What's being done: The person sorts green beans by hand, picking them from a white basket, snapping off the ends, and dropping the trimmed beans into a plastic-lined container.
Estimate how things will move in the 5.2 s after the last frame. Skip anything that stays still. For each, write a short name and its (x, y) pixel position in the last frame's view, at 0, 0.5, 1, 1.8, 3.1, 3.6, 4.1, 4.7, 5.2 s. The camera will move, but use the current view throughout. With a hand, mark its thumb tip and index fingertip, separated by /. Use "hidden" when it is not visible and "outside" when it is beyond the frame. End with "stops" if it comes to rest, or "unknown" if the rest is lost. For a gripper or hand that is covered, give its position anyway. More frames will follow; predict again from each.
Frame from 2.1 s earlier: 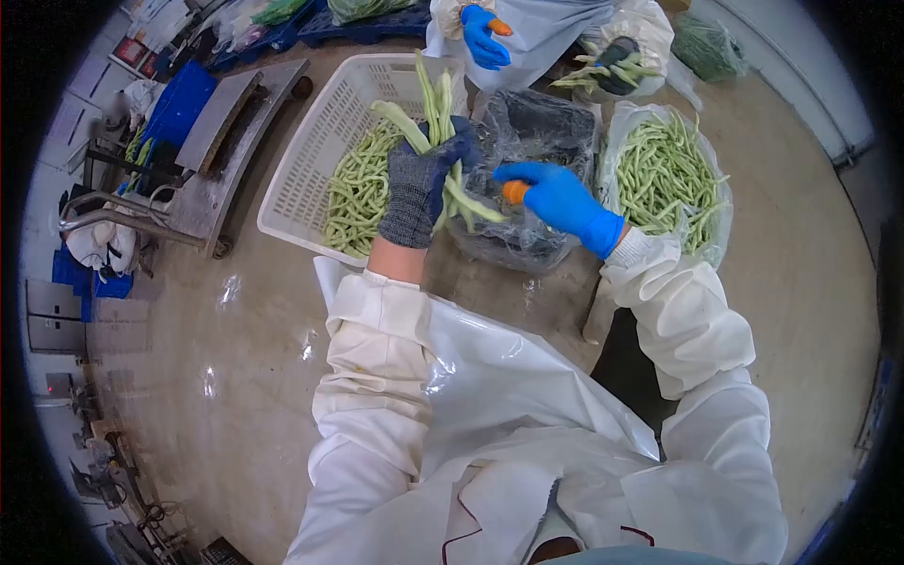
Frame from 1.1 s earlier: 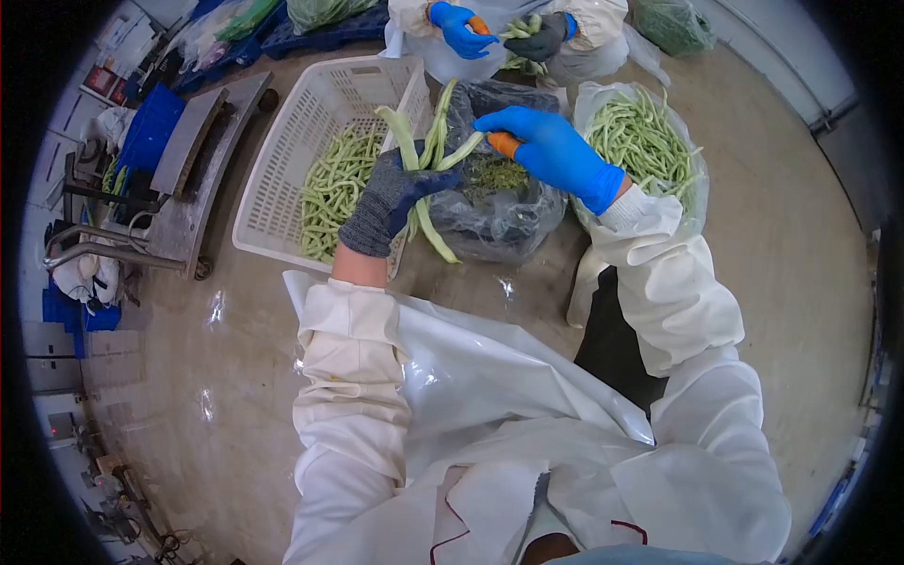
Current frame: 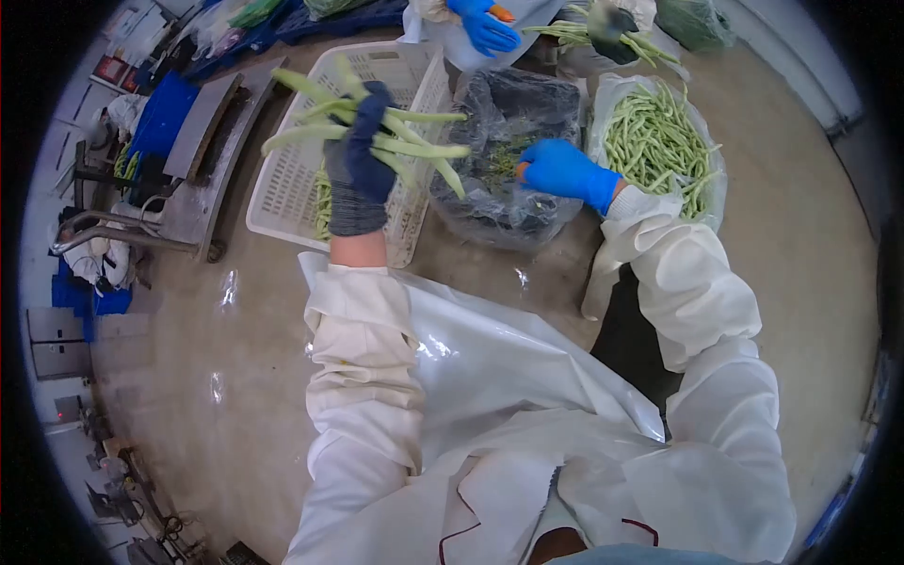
bunch of green beans: (367, 126) (351, 129) (382, 123) (459, 140) (370, 134) (459, 145) (467, 140) (366, 132) (381, 135)
left hand: (375, 104)/(370, 92) (337, 104)/(342, 96) (418, 128)/(401, 122) (469, 158)/(454, 139) (397, 121)/(395, 108) (485, 155)/(483, 141) (491, 157)/(475, 139) (371, 105)/(380, 89) (392, 110)/(400, 94)
right hand: (525, 171)/(527, 172) (470, 175)/(461, 154) (517, 142)/(520, 133) (514, 153)/(500, 139) (533, 118)/(523, 85) (526, 128)/(519, 122) (518, 132)/(511, 123) (524, 134)/(504, 113) (495, 177)/(476, 169)

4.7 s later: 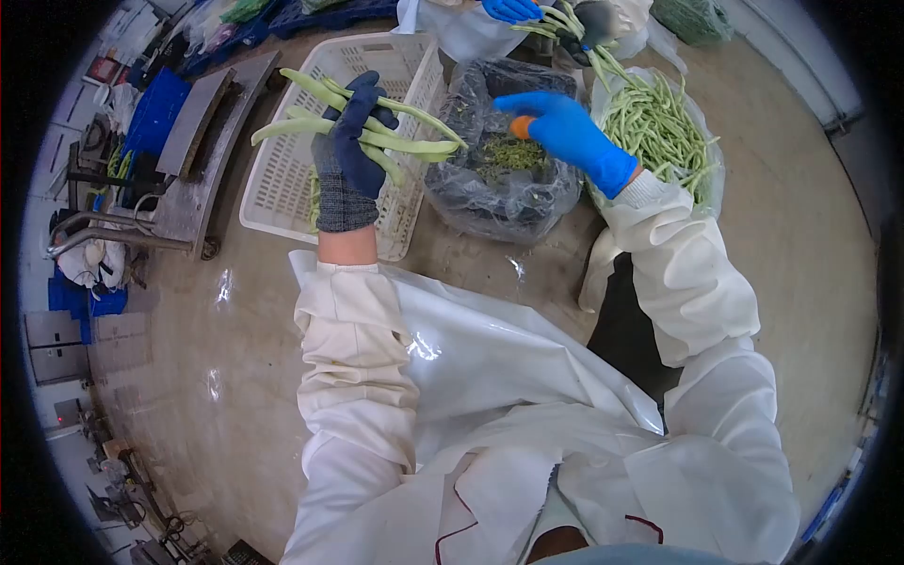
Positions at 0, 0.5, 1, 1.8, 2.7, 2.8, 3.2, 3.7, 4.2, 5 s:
bunch of green beans: (359, 124) (374, 127) (369, 142) (421, 158) (315, 129) (331, 127) (333, 136) (448, 134) (231, 165) (452, 142)
left hand: (364, 96)/(373, 80) (386, 101)/(394, 85) (385, 131)/(379, 127) (458, 157)/(463, 141) (297, 104)/(300, 82) (320, 100)/(323, 78) (334, 105)/(318, 92) (464, 145)/(464, 123) (260, 143)/(245, 137) (478, 155)/(464, 151)
right hand: (521, 125)/(501, 104) (492, 169)/(472, 161) (544, 90)/(538, 67) (526, 129)/(505, 115) (534, 141)/(525, 122) (494, 134)/(481, 103) (503, 107)/(497, 97) (491, 129)/(488, 127) (568, 129)/(577, 129) (520, 128)/(506, 116)

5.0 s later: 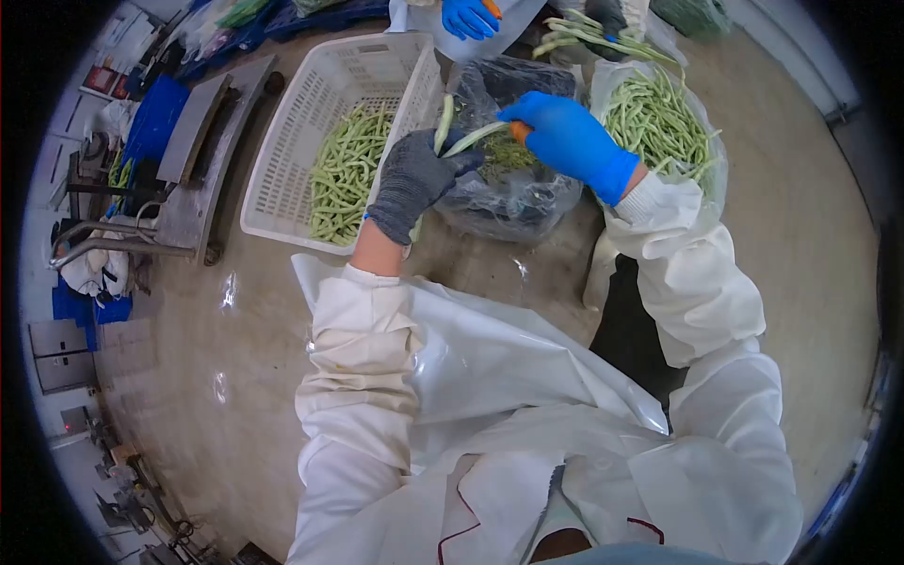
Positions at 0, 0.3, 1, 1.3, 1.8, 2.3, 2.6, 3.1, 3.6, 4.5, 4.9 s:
bunch of green beans: (449, 144) (451, 131) (447, 130) (434, 123) (361, 125) (354, 135) (375, 139) (381, 135) (431, 156) (433, 147) (446, 149)
left hand: (475, 157)/(462, 153) (467, 145)/(466, 133) (444, 142)/(441, 123) (450, 128)/(449, 114) (350, 102)/(357, 81) (324, 115)/(339, 85) (380, 112)/(385, 103) (389, 110)/(392, 95) (446, 157)/(455, 141) (448, 163)/(443, 146) (460, 164)/(457, 144)
right hand: (518, 128)/(503, 115) (526, 123)/(512, 116) (512, 134)/(498, 121) (503, 111)/(487, 111) (508, 147)/(516, 147) (476, 148)/(457, 143) (474, 154)/(461, 152) (476, 191)/(465, 184) (556, 74)/(553, 61) (513, 124)/(497, 112) (521, 133)/(498, 134)

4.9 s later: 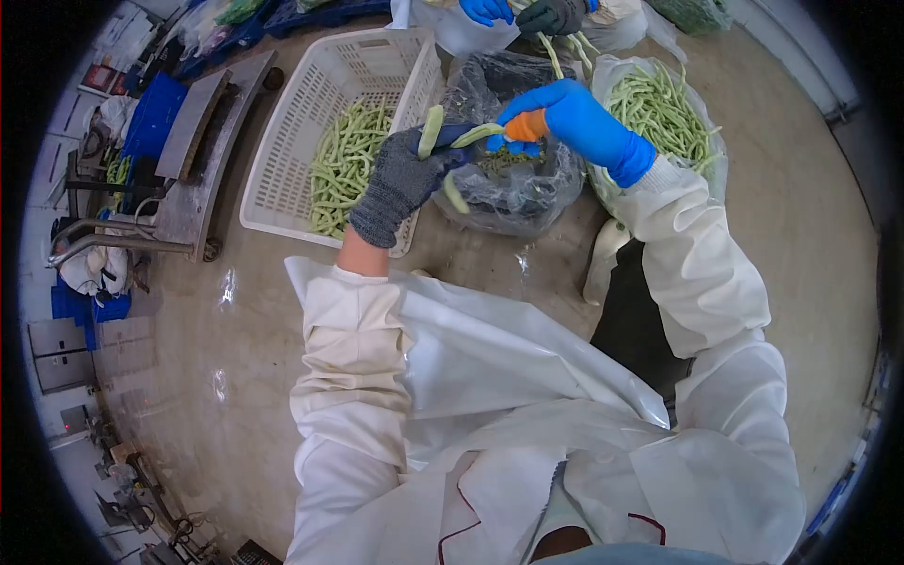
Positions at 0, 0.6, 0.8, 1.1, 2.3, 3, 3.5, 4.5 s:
bunch of green beans: (449, 141) (327, 125) (434, 132) (454, 146) (442, 128) (385, 148) (408, 156) hidden
left hand: (462, 156)/(460, 136) (349, 130)/(340, 125) (446, 144)/(437, 139) (442, 157)/(449, 134) (473, 139)/(469, 98) (377, 98)/(391, 62) (428, 105)/(439, 146) (434, 161)/(405, 141)
right hand: (525, 124)/(502, 126) (546, 118)/(530, 102) (519, 99)/(496, 83) (503, 134)/(482, 118) (487, 133)/(472, 121) (470, 170)/(454, 165) (475, 192)/(459, 186) (666, 162)/(666, 155)

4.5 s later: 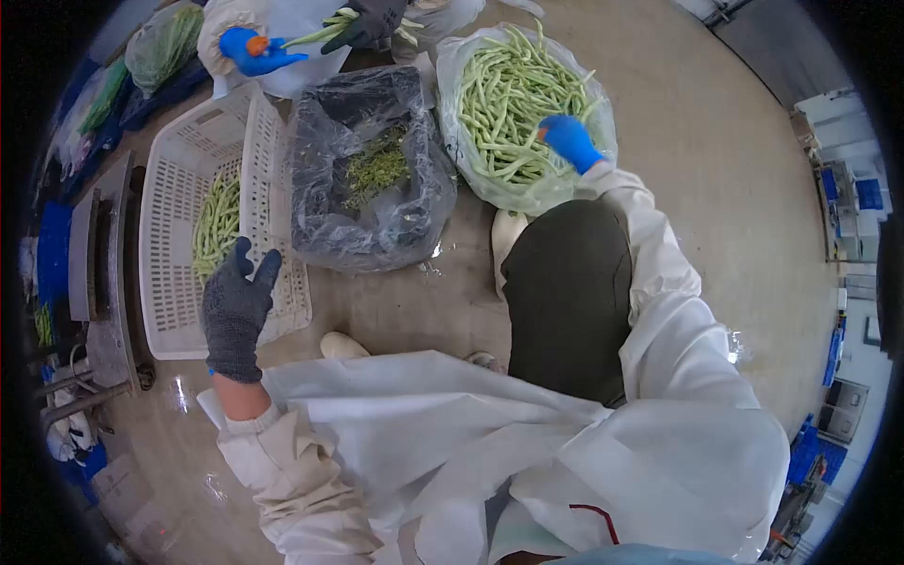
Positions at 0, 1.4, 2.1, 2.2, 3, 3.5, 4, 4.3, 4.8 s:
bunch of green beans: hidden (382, 143) (196, 264) (181, 277) hidden hidden (246, 256) (200, 270) (222, 264)
left hand: (275, 259)/(244, 243) (342, 261)/(349, 206) (144, 255)/(157, 226) (147, 252)/(159, 231) (349, 219)/(332, 203) (329, 230)/(311, 239) (229, 232)/(243, 201) (183, 247)/(199, 217) (225, 236)/(237, 213)
right hand: (540, 134)/(538, 126) (366, 173)/(361, 182) (300, 211)/(301, 241) (316, 162)/(310, 200) (321, 203)/(331, 197) (336, 229)/(340, 219) (338, 183)/(343, 177) (350, 147)/(330, 124) (312, 233)/(291, 222)

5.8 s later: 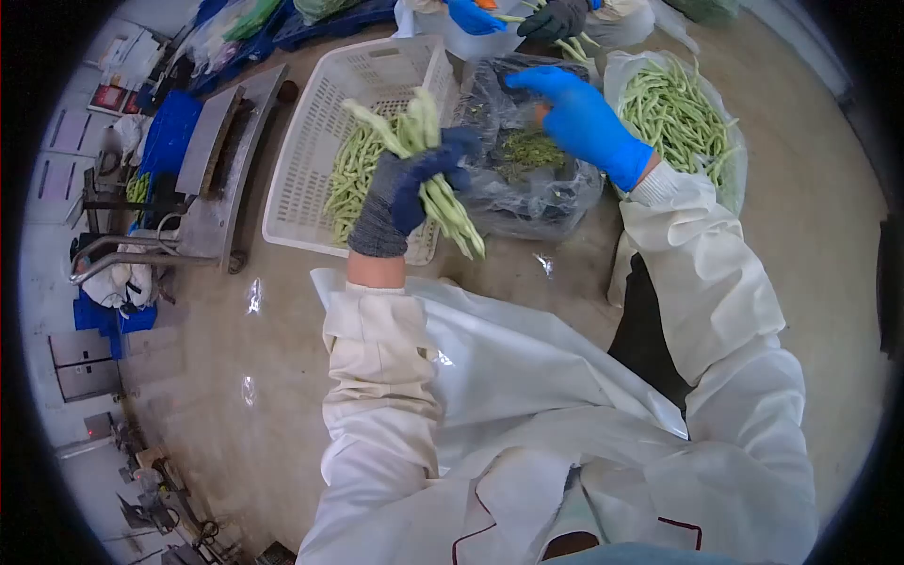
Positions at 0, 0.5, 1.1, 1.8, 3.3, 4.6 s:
left hand: (450, 155)/(456, 137) (462, 158)/(475, 145) (443, 149)/(443, 138) (443, 127)/(448, 116) (357, 139)/(376, 121) (438, 132)/(450, 122)
right hand: (534, 107)/(513, 78) (522, 127)/(507, 118) (512, 120)/(501, 121) (513, 139)/(500, 137) (382, 243)/(344, 229) (527, 135)/(523, 131)

